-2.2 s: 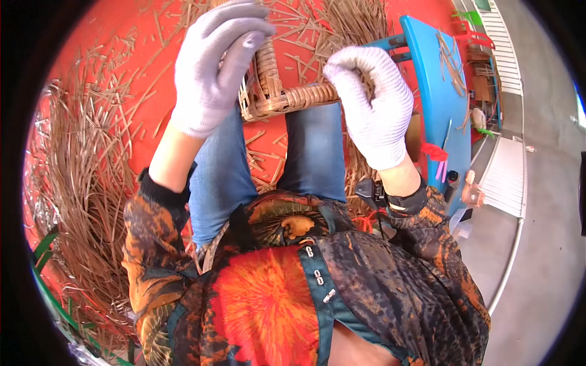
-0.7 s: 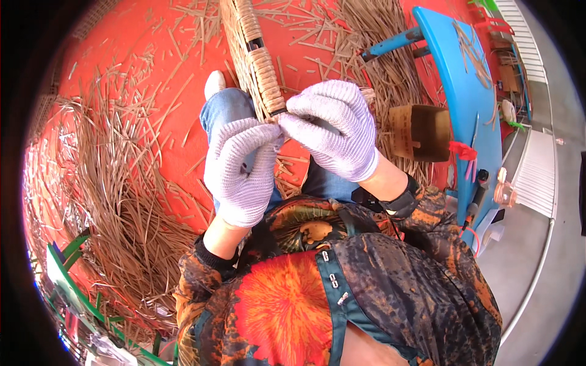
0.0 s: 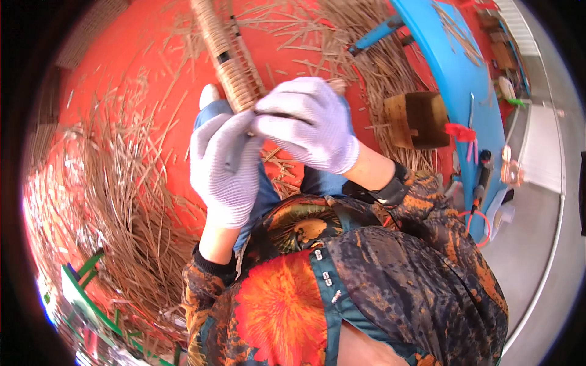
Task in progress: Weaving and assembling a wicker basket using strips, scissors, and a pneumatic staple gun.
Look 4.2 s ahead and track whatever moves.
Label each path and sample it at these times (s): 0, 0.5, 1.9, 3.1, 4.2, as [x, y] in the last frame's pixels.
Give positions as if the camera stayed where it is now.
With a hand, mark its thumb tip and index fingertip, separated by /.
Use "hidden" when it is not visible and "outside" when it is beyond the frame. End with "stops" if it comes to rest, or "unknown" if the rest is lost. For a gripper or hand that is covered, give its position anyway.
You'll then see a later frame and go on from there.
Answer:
woven wicker basket: [240, 69] [231, 54] [239, 75] [239, 80] [231, 74]
metal weaving tool with red ribbon: [471, 117] [466, 110] [489, 92] [330, 135] [291, 146]
left hand: [250, 136]/[243, 117] [209, 131]/[206, 118] [233, 126]/[229, 117] [251, 137]/[242, 130] [239, 124]/[228, 123]
right hand: [268, 135]/[260, 124] [460, 92]/[466, 92] [497, 102]/[496, 101] [352, 154]/[348, 139] [325, 184]/[284, 153]

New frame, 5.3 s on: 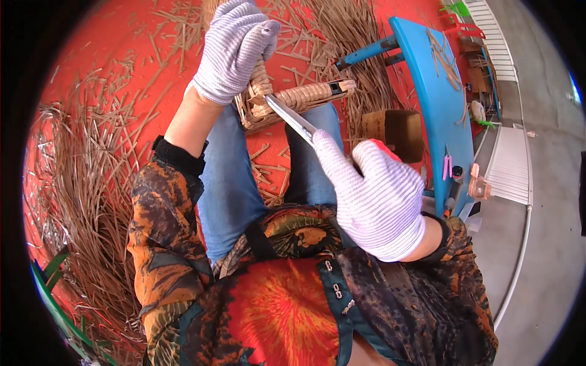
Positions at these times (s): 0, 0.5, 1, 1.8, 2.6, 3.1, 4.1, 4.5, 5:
woven wicker basket: [259, 78] [259, 79] [241, 44] [241, 44] [241, 44] [241, 44] [240, 56] [242, 57] [243, 61]
metal weaving tool with red ribbon: [313, 137] [332, 103] [327, 115] [320, 132] [342, 147] stops
pink-handled snips: [447, 165] [447, 165] [447, 165] [447, 165] [447, 165] [442, 162] [328, 80] [309, 76] [351, 47]
left hand: [273, 25]/[261, 44] [272, 29]/[264, 44] [288, 43]/[321, 9] [350, 219]/[363, 182] [208, 115]/[199, 88] [207, 118]/[203, 100] [255, 98]/[256, 92] [257, 97]/[261, 95] [251, 97]/[255, 96]
right hand: [352, 175]/[322, 136] [357, 110]/[342, 90] [366, 122]/[374, 106] [325, 152]/[316, 107] [393, 128]/[376, 116] [437, 164]/[443, 161] [360, 93]/[340, 49] [345, 89]/[317, 55] [375, 68]/[359, 33]

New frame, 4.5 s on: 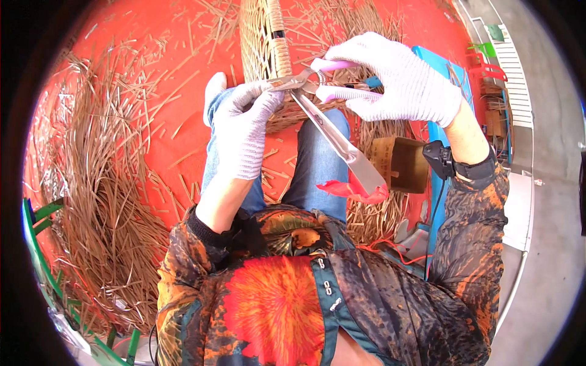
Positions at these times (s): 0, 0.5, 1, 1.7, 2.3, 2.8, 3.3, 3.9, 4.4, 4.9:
woven wicker basket: [268, 57] [268, 62] [269, 63] [279, 75] [286, 84] [288, 82] [294, 83] [294, 87] [277, 67] [279, 61]
metal weaving tool with red ribbon: [341, 145] [341, 145] [341, 145] [315, 151] [312, 140] [299, 136] [313, 109] [345, 63] [352, 98] [364, 64]
pink-handled snips: [320, 79] [366, 62] [457, 161] [451, 169] stops
left hand: [273, 93]/[277, 92] [268, 92]/[272, 92] [265, 93]/[268, 86] [292, 41]/[296, 36] [305, 42]/[293, 49] [309, 41]/[300, 46] [310, 45]/[306, 42] [297, 44]/[301, 35] [274, 96]/[274, 94] [284, 87]/[284, 79]
right hand: [353, 98]/[332, 63] [386, 85]/[376, 51] [455, 153]/[467, 158] [292, 210]/[312, 193] [290, 216]/[315, 206] [269, 202]/[294, 194] [303, 192]/[304, 171] [343, 100]/[347, 76] [353, 103]/[330, 89] [377, 64]/[360, 59]

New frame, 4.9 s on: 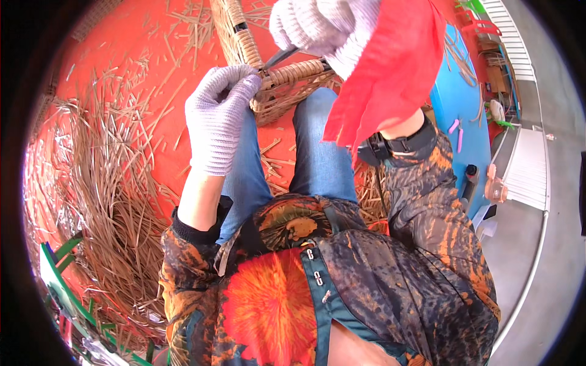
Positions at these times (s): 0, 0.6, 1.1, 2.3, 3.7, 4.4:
woven wicker basket: [252, 55] [247, 56] [256, 61] [243, 64] [251, 61] [244, 55]
metal weaving tool with red ribbon: [307, 38] [272, 40] [359, 77] [327, 76] [318, 89] [310, 85]
left hand: [253, 81]/[252, 74] [247, 75]/[250, 77] [241, 80]/[240, 75] [245, 95]/[245, 87] [256, 94]/[252, 86] [257, 89]/[252, 86]
right hand: [330, 34]/[315, 34] [341, 20]/[332, 27] [376, 81]/[364, 85] [353, 118]/[329, 75] [346, 119]/[342, 97] [321, 107]/[319, 86]

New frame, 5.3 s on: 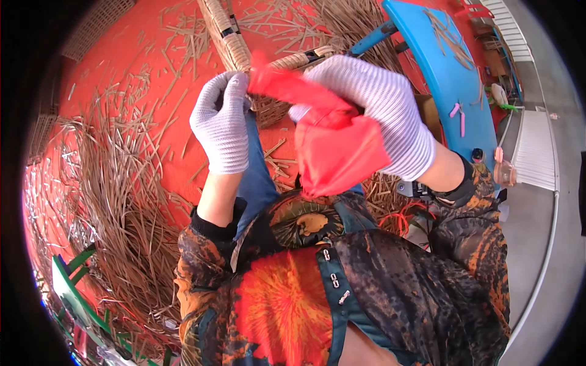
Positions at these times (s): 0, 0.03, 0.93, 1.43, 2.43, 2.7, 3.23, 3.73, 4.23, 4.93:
woven wicker basket: [238, 53] [236, 54] [259, 71] [259, 71] [244, 75] [245, 80] [228, 44] [237, 46] [240, 46] [255, 56]
metal weaving tool with red ribbon: [311, 91] [310, 88] [283, 44] [252, 48] [177, 72] [185, 77] [276, 136] [202, 90] [197, 105] [197, 103]
left hand: [239, 79]/[239, 76] [238, 77]/[240, 75] [227, 91]/[222, 89] [232, 30]/[224, 16] [183, 71]/[180, 66] [201, 73]/[195, 60] [271, 138]/[288, 123] [230, 87]/[229, 64] [229, 100]/[216, 86] [214, 96]/[211, 82]
right hand: [312, 111]/[297, 81] [316, 108]/[305, 77] outside/[281, 3] outside [256, 66]/[255, 57] [256, 68]/[261, 58] [259, 64]/[261, 56] [252, 58]/[253, 56] [246, 69]/[247, 66] [247, 77]/[256, 81]

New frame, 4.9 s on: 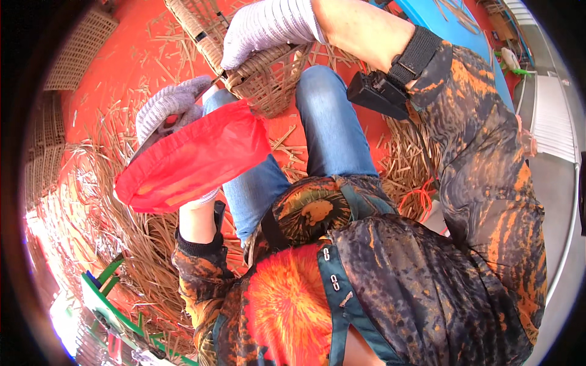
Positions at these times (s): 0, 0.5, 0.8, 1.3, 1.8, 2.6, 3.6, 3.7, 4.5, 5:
woven wicker basket: [229, 55] [215, 56] [214, 51] [212, 56] [213, 55] [211, 49] [227, 54] [227, 54] [227, 54] [214, 63]
metal weaving tool with red ribbon: [174, 119] [166, 116] [165, 115] [159, 116] [149, 110] [199, 148] [317, 155] [319, 151] [329, 82] [306, 85]
left hand: [190, 107]/[182, 96] [189, 107]/[180, 92] [180, 108]/[166, 92] [176, 109]/[170, 92] [169, 104]/[159, 88] [222, 132]/[211, 114] [322, 178]/[344, 161] [327, 179]/[349, 161] [240, 97]/[194, 69] [254, 79]/[216, 57]
right hand: [222, 80]/[235, 79] [228, 72]/[226, 64] [227, 72]/[226, 65] [227, 77]/[224, 70] [231, 84]/[225, 73] [233, 87]/[222, 73] [303, 136]/[287, 148] [307, 131]/[290, 147] [349, 99]/[331, 81] [316, 104]/[291, 62]

